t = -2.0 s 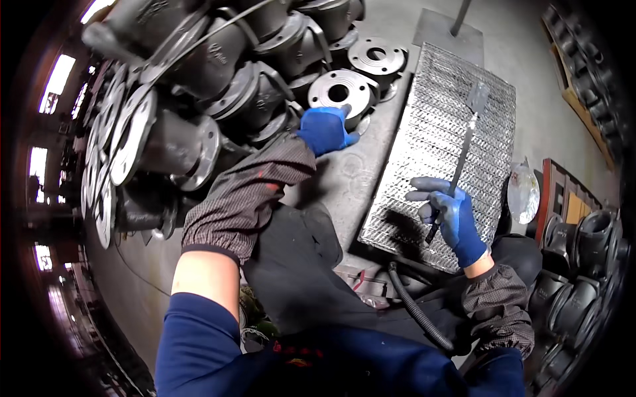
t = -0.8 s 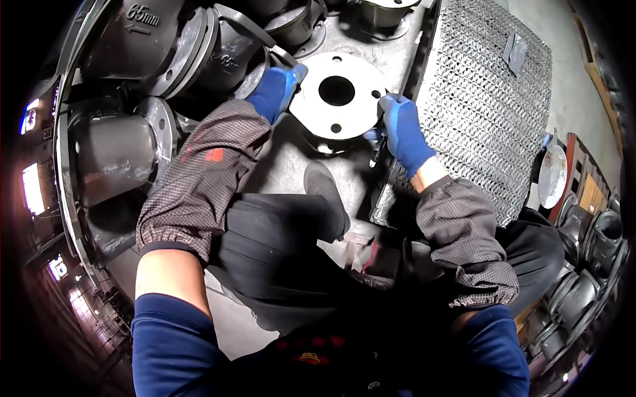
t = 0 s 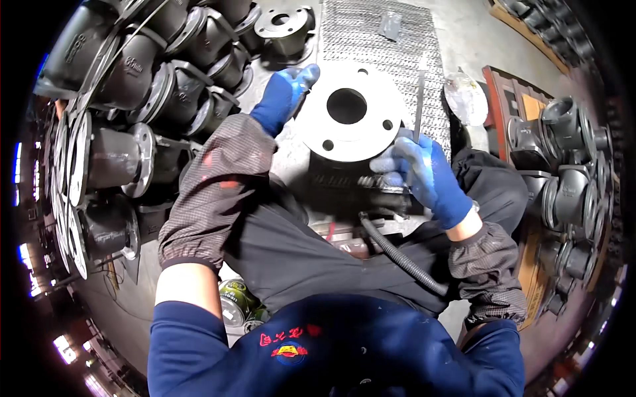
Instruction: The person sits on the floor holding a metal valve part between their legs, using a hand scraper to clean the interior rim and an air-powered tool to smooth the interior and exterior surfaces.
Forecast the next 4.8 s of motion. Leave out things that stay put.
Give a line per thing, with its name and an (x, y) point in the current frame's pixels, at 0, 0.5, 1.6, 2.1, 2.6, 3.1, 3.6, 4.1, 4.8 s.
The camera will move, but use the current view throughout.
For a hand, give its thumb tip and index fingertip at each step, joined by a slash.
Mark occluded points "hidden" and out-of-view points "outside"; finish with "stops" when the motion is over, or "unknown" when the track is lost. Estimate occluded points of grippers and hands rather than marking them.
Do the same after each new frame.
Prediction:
gray flanged metal valve body: (348, 117) (361, 125) (376, 132) (375, 107) (339, 110) (322, 113) (326, 115) (325, 113) (328, 149)
long flat metal hand scraper: (417, 127) (441, 107) (458, 98) (484, 94) (414, 103) (387, 89) (396, 97) (398, 102) (425, 131)
left hand: (313, 67)/(310, 82) (332, 80)/(335, 93) (324, 107)/(325, 87) (336, 118)/(338, 87) (278, 102)/(291, 93) (260, 106)/(275, 100) (267, 105)/(280, 99) (264, 108)/(279, 104) (269, 113)/(296, 113)
right hand: (400, 138)/(387, 142) (432, 92)/(417, 97) (442, 107)/(431, 98) (466, 86)/(451, 78) (401, 102)/(389, 100) (376, 92)/(370, 92) (383, 104)/(380, 101) (384, 110)/(382, 102) (410, 127)/(396, 128)

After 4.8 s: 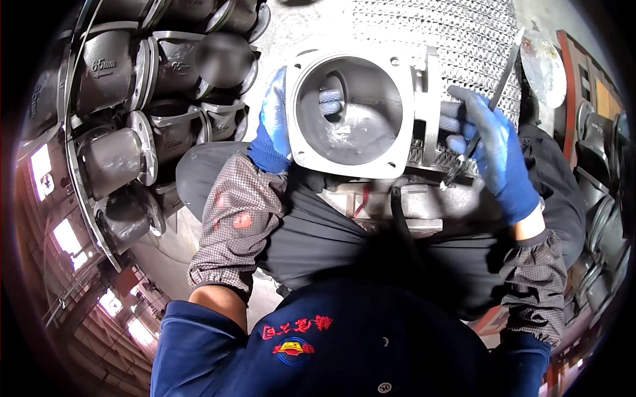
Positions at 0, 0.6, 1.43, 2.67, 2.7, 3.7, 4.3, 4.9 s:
gray flanged metal valve body: (358, 114) (401, 111) (400, 108) (410, 81) (410, 81) (418, 96) (432, 96) (429, 110)
long flat metal hand scraper: (491, 107) (550, 136) (543, 137) (426, 126) (424, 127) (365, 128) (405, 114) (496, 58)
left hand: (271, 76)/(314, 65) (299, 64)/(330, 54) (297, 64)/(329, 54) (308, 48)/(329, 42) (309, 48)/(331, 42) (305, 76)/(342, 70) (317, 65)/(348, 59) (374, 170)/(405, 103)
right hand: (472, 98)/(452, 92) (549, 142)/(548, 129) (545, 135)/(543, 121) (447, 172)/(426, 130) (446, 171)/(423, 130) (393, 181)/(371, 166) (435, 180)/(411, 136) (491, 66)/(496, 46)

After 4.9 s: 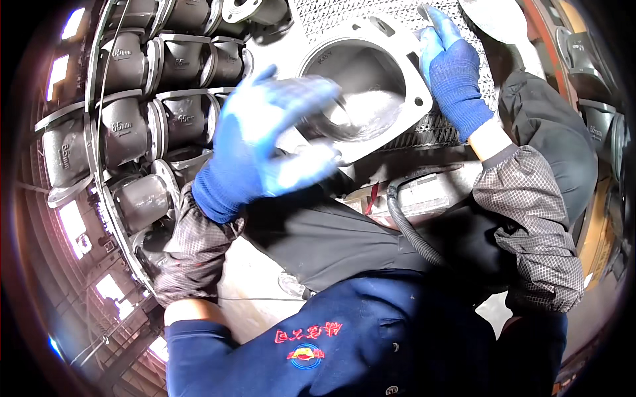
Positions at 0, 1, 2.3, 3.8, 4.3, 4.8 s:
gray flanged metal valve body: (362, 89) (358, 94) (332, 76) (348, 54) stops
long flat metal hand scraper: (429, 20) (432, 28) (405, 20) (501, 23) (391, 160) (435, 183)
air grinder with ribbed hose: (393, 197) (393, 197) (393, 197) (402, 194) (419, 233) (371, 216)
left hand: (332, 154)/(334, 91) (259, 121)/(274, 112) (258, 68)/(278, 60) (419, 175)/(423, 179) (448, 246)/(460, 233) (297, 119)/(358, 107)
right hand: (428, 29)/(425, 9) (428, 35)/(422, 19) (408, 27)/(400, 26) (482, 33)/(456, 51) (392, 187)/(380, 184) (413, 231)/(383, 171)

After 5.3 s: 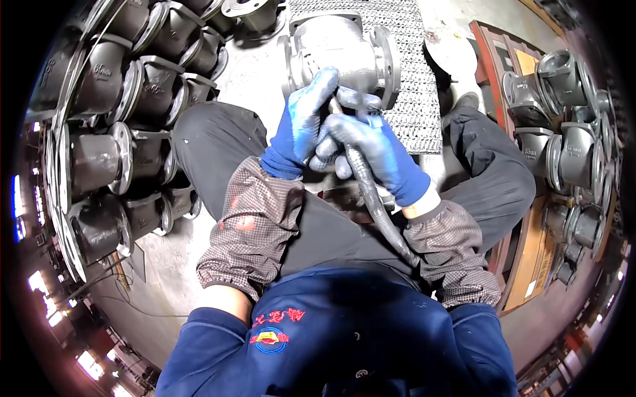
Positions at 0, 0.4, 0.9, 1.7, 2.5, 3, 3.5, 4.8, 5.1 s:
long flat metal hand scraper: (362, 111) (390, 196) (402, 179) (414, 93) (380, 100) (321, 114) (341, 129) (335, 130) (324, 120)
air grinder with ribbed hose: (354, 154) (401, 149) (411, 118) (405, 114) (333, 139) (278, 155) (312, 165) (284, 126) (269, 111)
left hand: (328, 70)/(365, 92) (395, 110)/(405, 136) (390, 107)/(394, 93) (391, 81)/(406, 95) (346, 83)/(368, 101) (308, 103)/(328, 111) (324, 119)/(336, 128) (261, 72)/(290, 79) (291, 32)/(307, 42)
right hand: (338, 116)/(327, 141) (397, 127)/(376, 139) (404, 100)/(388, 119) (399, 98)/(384, 108) (355, 117)/(350, 118) (304, 112)/(293, 127) (324, 142)/(318, 151) (316, 87)/(297, 106) (306, 78)/(289, 96)

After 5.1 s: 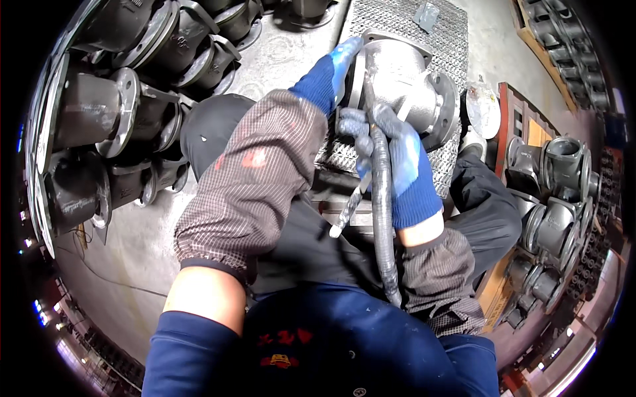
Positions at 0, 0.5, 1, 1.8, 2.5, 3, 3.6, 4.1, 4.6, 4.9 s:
gray flanged metal valve body: (399, 81) (413, 101) (410, 116) (410, 116) (410, 116) (408, 111) (409, 107) (411, 103) (411, 103) (405, 94)
long flat metal hand scraper: (383, 151) (406, 163) (407, 184) (426, 168) (412, 194) (398, 192) (401, 186) (415, 180) (414, 128) (361, 109)
air grinder with ribbed hose: (379, 147) (384, 183) (383, 204) (402, 198) (389, 222) (378, 216) (378, 211) (396, 206) (392, 173) (353, 168)
left hand: (363, 39)/(369, 54) (378, 70)/(376, 64) (369, 77)/(371, 75) (369, 80)/(377, 77) (365, 79)/(370, 74) (361, 71)/(372, 69) (352, 66)/(367, 68) (357, 57)/(376, 61) (350, 79)/(369, 74) (344, 98)/(353, 83)
right hand: (380, 102)/(353, 112) (391, 145)/(359, 153) (391, 168)/(361, 175) (403, 160)/(382, 165) (392, 192)/(371, 196) (380, 191)/(363, 193) (385, 183)/(362, 187) (398, 179)/(378, 182) (392, 128)/(390, 111) (350, 127)/(349, 113)

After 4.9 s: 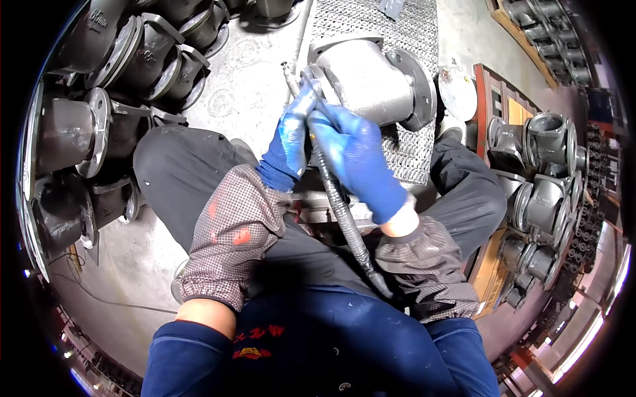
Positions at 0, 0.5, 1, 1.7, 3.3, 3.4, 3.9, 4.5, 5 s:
gray flanged metal valve body: (368, 83) (362, 86) (359, 80) (354, 80) (358, 84) (360, 84) (364, 83) (368, 86) (366, 90)
long flat metal hand scraper: (323, 103) (429, 84) (375, 76) (363, 75) (377, 77) (378, 80) (374, 116) (368, 132) (361, 127)
air grinder with ribbed hose: (322, 164) (328, 142) (330, 139) (332, 140) (327, 139) (328, 140) (323, 141) (313, 157) (315, 163)
left hand: (306, 94)/(316, 79) (310, 79)/(326, 75) (315, 81)/(324, 75) (318, 78)/(329, 73) (310, 77)/(323, 71) (311, 76)/(325, 70) (303, 76)/(321, 70) (310, 98)/(308, 80) (310, 106)/(309, 85)
right hand: (313, 123)/(312, 109) (427, 101)/(421, 77) (397, 82)/(378, 70) (395, 76)/(376, 71) (407, 92)/(385, 74) (410, 96)/(388, 77) (389, 143)/(382, 114) (383, 165)/(382, 134) (379, 158)/(369, 127)

